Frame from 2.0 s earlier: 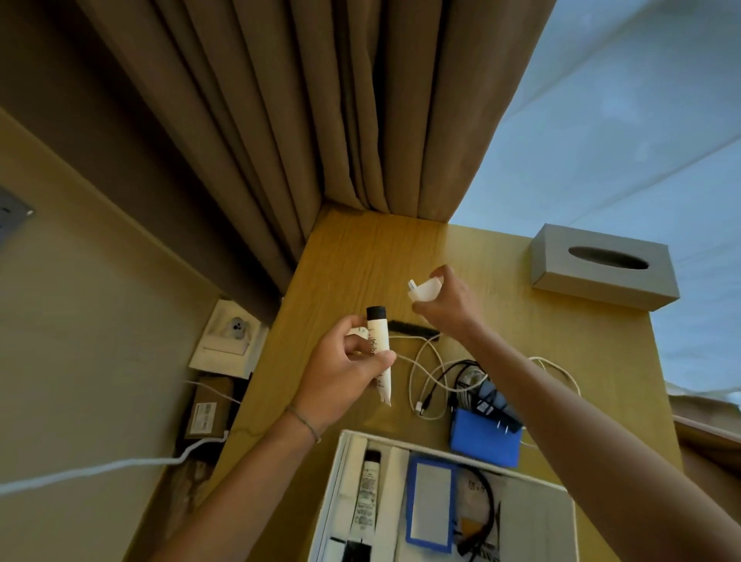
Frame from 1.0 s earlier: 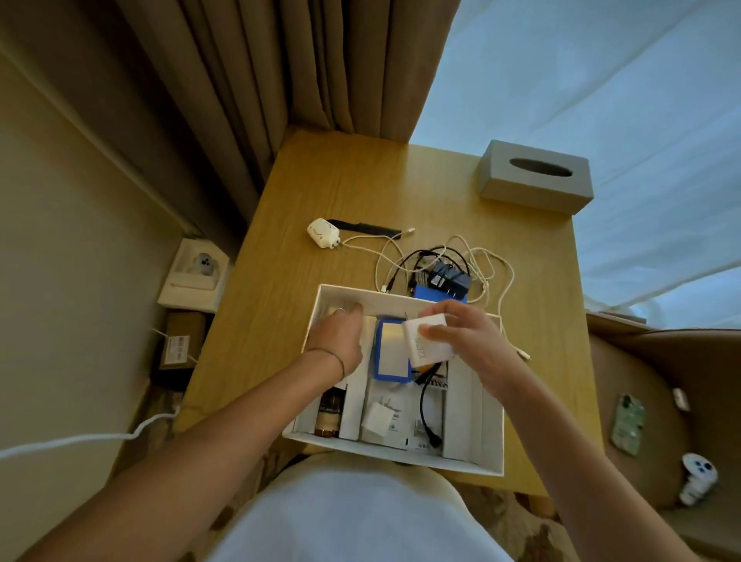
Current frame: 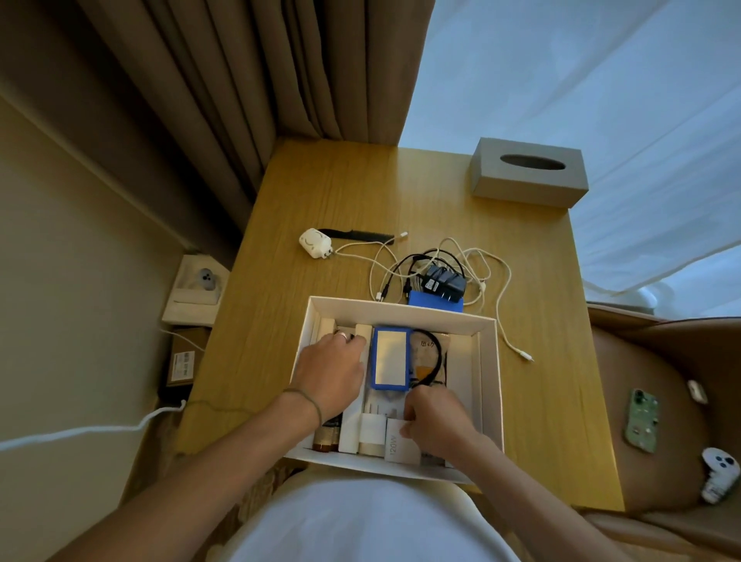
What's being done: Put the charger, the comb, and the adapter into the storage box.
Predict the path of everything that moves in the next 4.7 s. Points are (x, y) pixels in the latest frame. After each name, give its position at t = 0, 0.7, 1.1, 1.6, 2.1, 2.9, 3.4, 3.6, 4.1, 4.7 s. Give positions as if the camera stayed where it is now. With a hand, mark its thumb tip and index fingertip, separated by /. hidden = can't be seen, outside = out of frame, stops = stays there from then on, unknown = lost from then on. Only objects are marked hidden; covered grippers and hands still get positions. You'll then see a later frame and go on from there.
white rounded plug adapter: (315, 242) (324, 243) (325, 248) (302, 226) (272, 238) (291, 277) (308, 330) (315, 351) (403, 392) (443, 447)
black comb: (357, 235) (357, 235) (357, 235) (357, 235) (355, 238) (348, 207) (358, 377) (354, 396) (362, 390) (362, 390)
left hand: (362, 356)/(365, 343) (316, 246)/(334, 232) (308, 256)/(331, 228) (313, 233)/(303, 215) (284, 236)/(273, 229) (288, 256)/(300, 280) (316, 311)/(309, 309) (327, 335)/(317, 327) (423, 395)/(404, 376) (468, 441)/(447, 414)
right hand: (404, 421)/(405, 420) (377, 254)/(365, 260) (368, 241)/(356, 245) (351, 225)/(340, 228) (332, 236)/(337, 225) (342, 194)/(342, 193) (368, 343)/(366, 349) (364, 362)/(367, 378) (423, 336)/(417, 346) (475, 339)/(460, 341)

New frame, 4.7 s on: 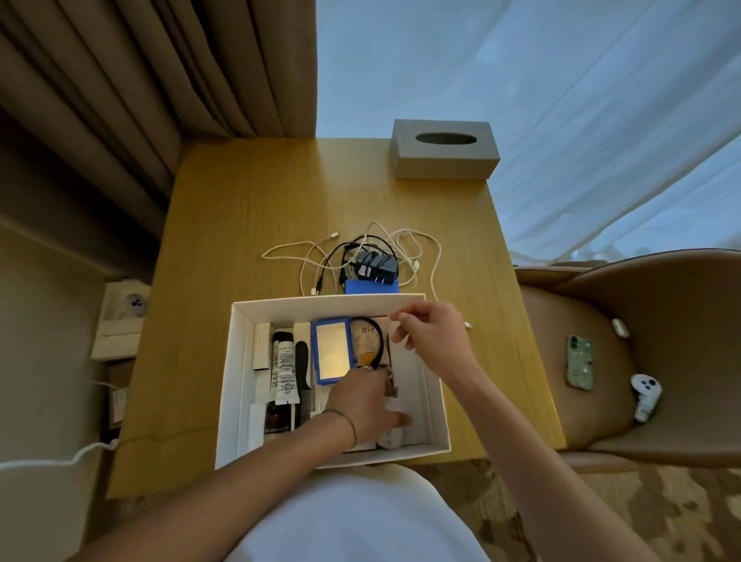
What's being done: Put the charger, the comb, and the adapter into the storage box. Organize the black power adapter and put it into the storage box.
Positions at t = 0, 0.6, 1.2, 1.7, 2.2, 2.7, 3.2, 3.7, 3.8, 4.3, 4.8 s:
black power adapter with cord: (375, 265) (375, 265) (368, 262) (379, 202) (270, 142) (231, 180) (241, 201) (246, 219) (258, 235) (273, 224) (259, 269)
left hand: (416, 416)/(394, 394) (360, 281)/(363, 289) (343, 256)/(352, 262) (391, 218)/(382, 178) (280, 144)/(287, 142) (259, 187)/(258, 174) (223, 189)/(237, 195) (244, 218)/(227, 219) (255, 235)/(242, 229) (248, 234)/(271, 211) (252, 271)/(239, 253)
right hand: (405, 316)/(391, 320) (403, 250)/(401, 235) (378, 276)/(375, 253) (378, 162)/(375, 205) (326, 211)/(307, 229) (301, 247)/(292, 259) (313, 254)/(305, 264) (283, 264)/(288, 276) (285, 252)/(292, 264) (303, 232)/(300, 252) (299, 264)/(289, 266)

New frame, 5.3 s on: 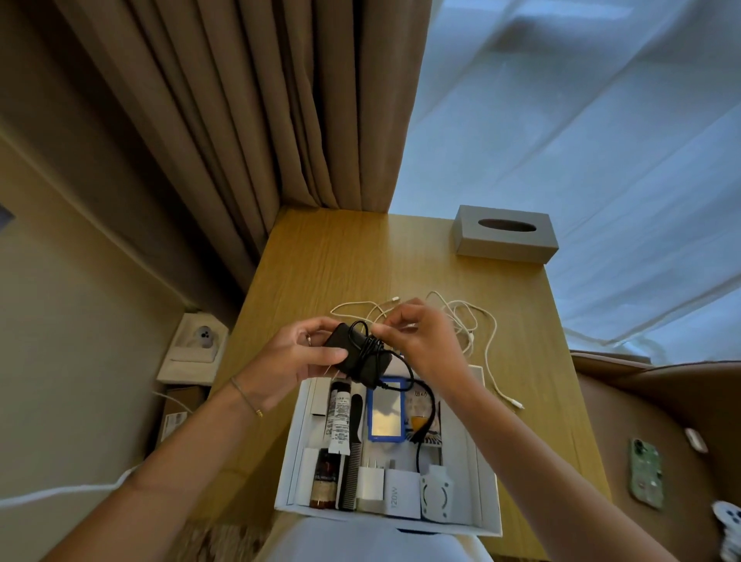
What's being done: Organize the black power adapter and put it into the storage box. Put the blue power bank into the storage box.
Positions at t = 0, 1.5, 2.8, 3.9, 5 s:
black power adapter with cord: (358, 353) (346, 372) (416, 416) (414, 438) (414, 438)
left hand: (347, 357)/(350, 335) (338, 375)/(336, 351) (303, 379)/(310, 356) (349, 342)/(364, 331) (443, 368)/(435, 354)
right hand: (371, 328)/(381, 335) (376, 357)/(373, 356) (419, 400)/(419, 388) (425, 371)/(421, 376) (486, 337)/(476, 331)

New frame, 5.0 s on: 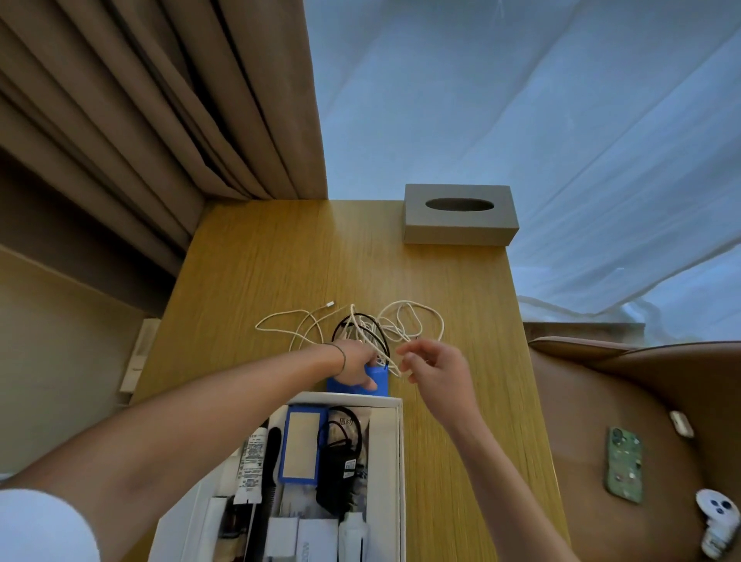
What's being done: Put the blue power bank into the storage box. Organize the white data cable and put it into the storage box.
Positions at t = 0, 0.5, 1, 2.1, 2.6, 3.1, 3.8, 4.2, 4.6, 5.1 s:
blue power bank: (359, 381) (330, 367) (268, 349) (237, 503) (234, 521) (227, 513) stops
white data cable: (399, 328) (399, 328) (399, 328) (399, 328) (399, 328) (399, 328) (374, 330) (350, 327) (258, 289) (203, 309)
left hand: (376, 386)/(372, 367) (360, 344)/(358, 359) (262, 318)/(312, 343) (245, 472)/(246, 468) (230, 491)/(238, 469) (273, 408)/(261, 425) (345, 327)/(340, 339) (335, 337)/(328, 351) (169, 268)/(186, 298) (67, 250)/(115, 252)
right hand: (409, 358)/(395, 354) (385, 338)/(371, 332) (323, 319)/(312, 320) (318, 449)/(303, 467) (322, 466)/(319, 471) (322, 400)/(313, 400) (370, 345)/(365, 338) (312, 368)/(368, 287) (262, 345)/(279, 296) (194, 390)/(202, 425)

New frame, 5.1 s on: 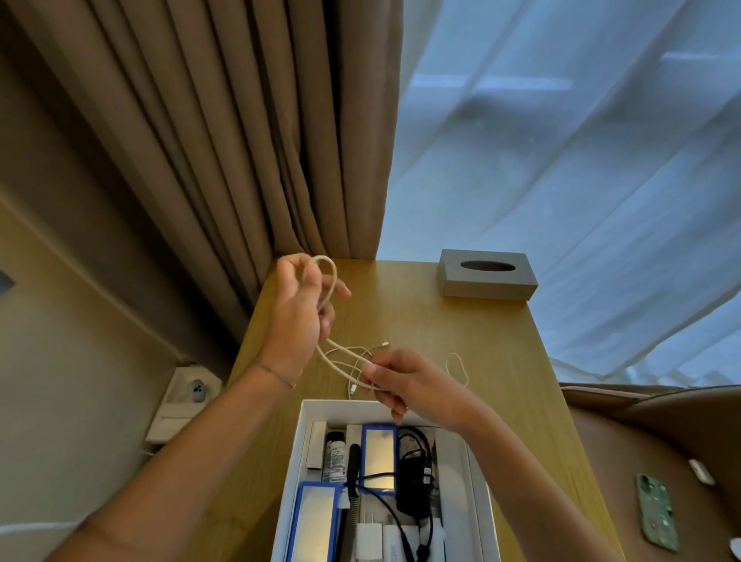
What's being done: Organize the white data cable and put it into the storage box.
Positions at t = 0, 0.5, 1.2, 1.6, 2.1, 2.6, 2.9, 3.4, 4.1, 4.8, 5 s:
white data cable: (330, 324) (372, 387) (331, 343) (302, 341) (370, 392) (328, 351) (321, 336) (353, 380) (349, 403) (404, 516) (406, 535)
left hand: (312, 263)/(328, 268) (385, 399)/(365, 421) (314, 312)/(350, 325) (285, 282)/(306, 307) (373, 382)/(367, 425) (317, 324)/(342, 322) (302, 304)/(330, 307) (349, 351)/(365, 393) (347, 372)/(371, 385) (420, 529)/(412, 497) (422, 561)/(415, 512)
right hand: (361, 366)/(364, 394) (369, 393)/(380, 380) (353, 362)/(340, 371) (365, 400)/(361, 404) (378, 358)/(382, 360) (364, 354)/(356, 372) (321, 401)/(321, 416) (375, 378)/(366, 379) (369, 389)/(355, 378) (446, 457)/(430, 451) (445, 470)/(430, 465)

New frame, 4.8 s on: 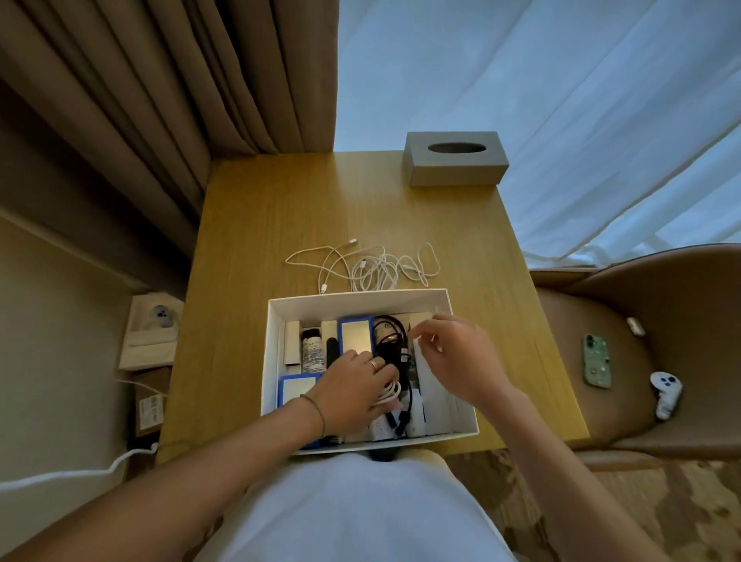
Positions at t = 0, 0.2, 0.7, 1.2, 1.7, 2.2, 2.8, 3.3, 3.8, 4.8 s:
white data cable: (386, 392) (389, 407) (371, 423) (365, 382) stops
thin white data cable: (361, 268) (361, 268) (361, 268) (361, 268) (361, 268) (385, 272) (373, 220) (290, 147) (277, 186) (311, 210)
left hand: (401, 400)/(393, 376) (406, 424)/(395, 388) (372, 412)/(386, 408) (385, 323)/(389, 323) (376, 250)/(380, 251) (392, 260)/(383, 260) (366, 174)/(367, 196) (260, 75)/(292, 100) (249, 102)/(259, 128) (346, 223)/(314, 221)
right hand: (423, 334)/(407, 332) (423, 347)/(408, 344) (418, 349)/(403, 347) (422, 293)/(407, 292) (427, 239)/(414, 242) (425, 253)/(416, 252) (378, 181)/(356, 175) (300, 199)/(294, 232) (293, 217)/(288, 261) (315, 204)/(339, 229)

